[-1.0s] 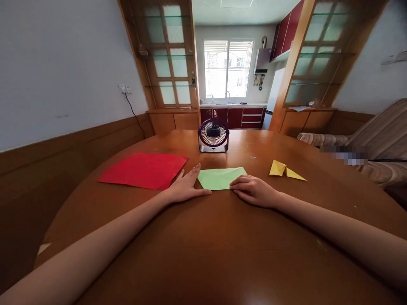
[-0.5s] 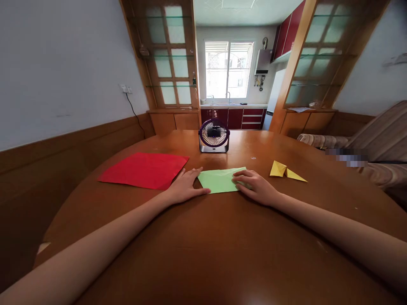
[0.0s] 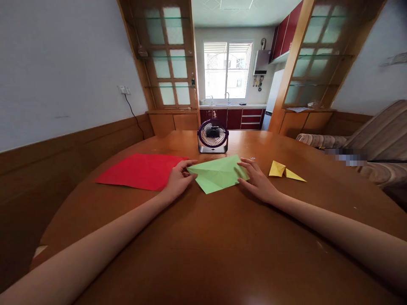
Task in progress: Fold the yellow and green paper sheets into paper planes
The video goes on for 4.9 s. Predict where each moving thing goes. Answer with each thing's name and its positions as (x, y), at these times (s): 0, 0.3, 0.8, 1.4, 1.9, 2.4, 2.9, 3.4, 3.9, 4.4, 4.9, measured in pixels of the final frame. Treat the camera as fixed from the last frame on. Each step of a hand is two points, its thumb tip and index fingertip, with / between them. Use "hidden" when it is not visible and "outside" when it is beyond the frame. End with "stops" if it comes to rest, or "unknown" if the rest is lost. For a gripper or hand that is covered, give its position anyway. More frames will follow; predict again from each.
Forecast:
green paper sheet: (218, 174) (218, 165) (218, 170) (214, 171) (213, 171) (215, 172) (214, 174) (212, 172) (214, 174) (220, 173) (221, 173)
left hand: (197, 174)/(198, 162) (193, 170)/(203, 165) (199, 181)/(206, 180) (200, 179)/(207, 168) (199, 180)/(199, 168) (198, 177)/(199, 171) (193, 165)/(194, 167) (190, 162)/(188, 164) (195, 165)/(188, 159) (207, 186)/(203, 163) (207, 188)/(204, 162)
right hand: (240, 179)/(236, 165) (241, 178)/(240, 158) (240, 180)/(235, 170) (238, 186)/(229, 177) (238, 186)/(229, 176) (238, 187)/(229, 178) (239, 187)/(229, 183) (237, 188)/(227, 173) (236, 191)/(228, 188) (235, 193)/(225, 186) (236, 191)/(225, 186)

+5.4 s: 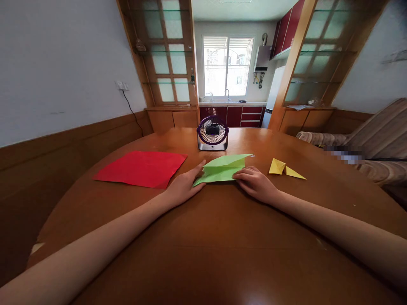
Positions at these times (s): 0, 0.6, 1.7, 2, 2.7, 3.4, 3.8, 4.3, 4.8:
left hand: (205, 183)/(206, 160) (203, 177)/(203, 162) (203, 182)/(201, 168) (202, 185)/(201, 167) (204, 185)/(204, 184) (215, 193)/(222, 187) (216, 191)/(220, 187) (223, 189)/(218, 178) (221, 184)/(219, 174)
right hand: (238, 181)/(231, 180) (240, 178)/(233, 175) (245, 172)/(242, 170) (245, 171)/(244, 156) (244, 169)/(242, 160) (243, 170)/(239, 160) (244, 169)/(244, 166) (240, 177)/(237, 175) (237, 182)/(231, 179)

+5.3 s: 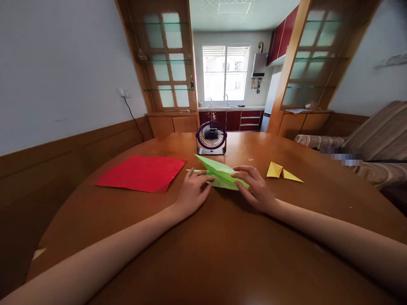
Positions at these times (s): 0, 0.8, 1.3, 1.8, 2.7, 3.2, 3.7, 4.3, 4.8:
green paper sheet: (221, 175) (216, 176) (218, 183) (218, 179) (220, 188) (229, 200) (220, 203) (222, 213) (232, 211)
left hand: (211, 184)/(216, 182) (198, 177)/(193, 165) (204, 177)/(199, 170) (204, 178)/(200, 171) (201, 174)/(196, 165) (208, 180)/(201, 161) (204, 176)/(198, 168) (205, 190)/(216, 178) (216, 195)/(220, 182)
right hand: (238, 183)/(230, 178) (239, 181)/(231, 174) (239, 180)/(227, 175) (233, 192)/(226, 175) (238, 181)/(232, 177) (237, 176)/(233, 169) (242, 171)/(236, 162) (236, 181)/(233, 181) (237, 181)/(235, 182)

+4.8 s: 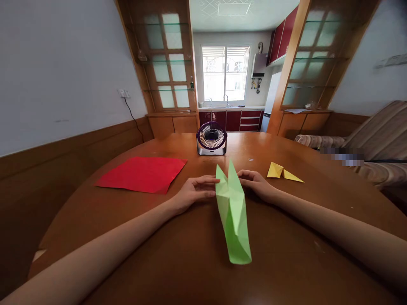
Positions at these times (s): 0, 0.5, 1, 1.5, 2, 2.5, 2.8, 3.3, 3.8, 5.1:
green paper sheet: (233, 212) (226, 213) (224, 216) (228, 209) (242, 198) (232, 204) (229, 212) (224, 197) (224, 217) (206, 210)
left hand: (216, 196)/(220, 182) (218, 201)/(224, 189) (216, 204)/(225, 185) (220, 203)/(224, 193) (218, 193)/(221, 189) (215, 188)/(214, 181) (215, 194)/(217, 177) (208, 177)/(210, 175) (213, 186)/(209, 188) (214, 181)/(212, 179)
right hand: (237, 181)/(236, 182) (237, 179)/(237, 179) (235, 184)/(238, 182) (236, 182)/(243, 178) (235, 183)/(236, 181) (235, 184)/(232, 178) (234, 187)/(235, 182) (237, 174)/(235, 177) (239, 171)/(239, 180) (236, 177)/(233, 181)

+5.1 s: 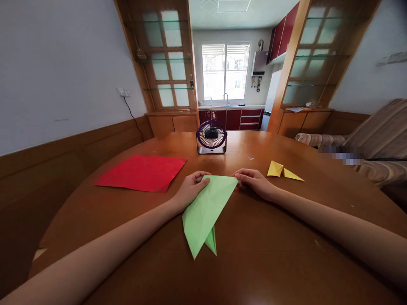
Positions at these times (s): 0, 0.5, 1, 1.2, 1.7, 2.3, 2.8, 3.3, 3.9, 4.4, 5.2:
green paper sheet: (205, 209) (206, 212) (207, 212) (207, 212) (209, 212) (209, 215) (209, 222) (218, 212) (215, 167) (215, 171) (212, 172)
left hand: (214, 180)/(212, 177) (217, 188)/(213, 177) (216, 188)/(215, 186) (216, 189)/(215, 187) (215, 185)/(214, 186) (218, 183)/(214, 188) (219, 185)/(217, 189) (215, 180)/(213, 184) (198, 167)/(196, 167) (195, 172)/(199, 167) (194, 174)/(190, 162)
right hand: (236, 176)/(233, 180) (234, 179)/(233, 182) (233, 184)/(230, 183) (234, 183)/(233, 184) (234, 183)/(233, 181) (233, 184)/(231, 180) (232, 186)/(229, 180) (237, 174)/(234, 172) (248, 163)/(241, 163) (238, 174)/(236, 167) (233, 181)/(235, 182)

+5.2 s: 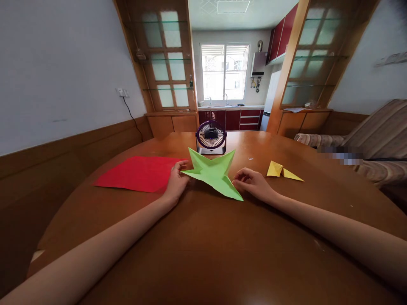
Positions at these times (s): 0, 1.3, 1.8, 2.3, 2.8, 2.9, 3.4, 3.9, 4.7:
left hand: (195, 175)/(190, 163) (199, 179)/(195, 167) (202, 179)/(194, 168) (202, 178)/(191, 166) (203, 178)/(189, 164) (204, 179)/(189, 164) (201, 176)/(189, 165) (206, 174)/(199, 163) (203, 176)/(195, 171)
right hand: (233, 182)/(235, 182) (233, 189)/(228, 187) (234, 186)/(229, 186) (233, 185)/(229, 180) (237, 178)/(233, 175) (238, 177)/(234, 176) (239, 180)/(236, 177) (236, 183)/(233, 180) (250, 174)/(251, 169)

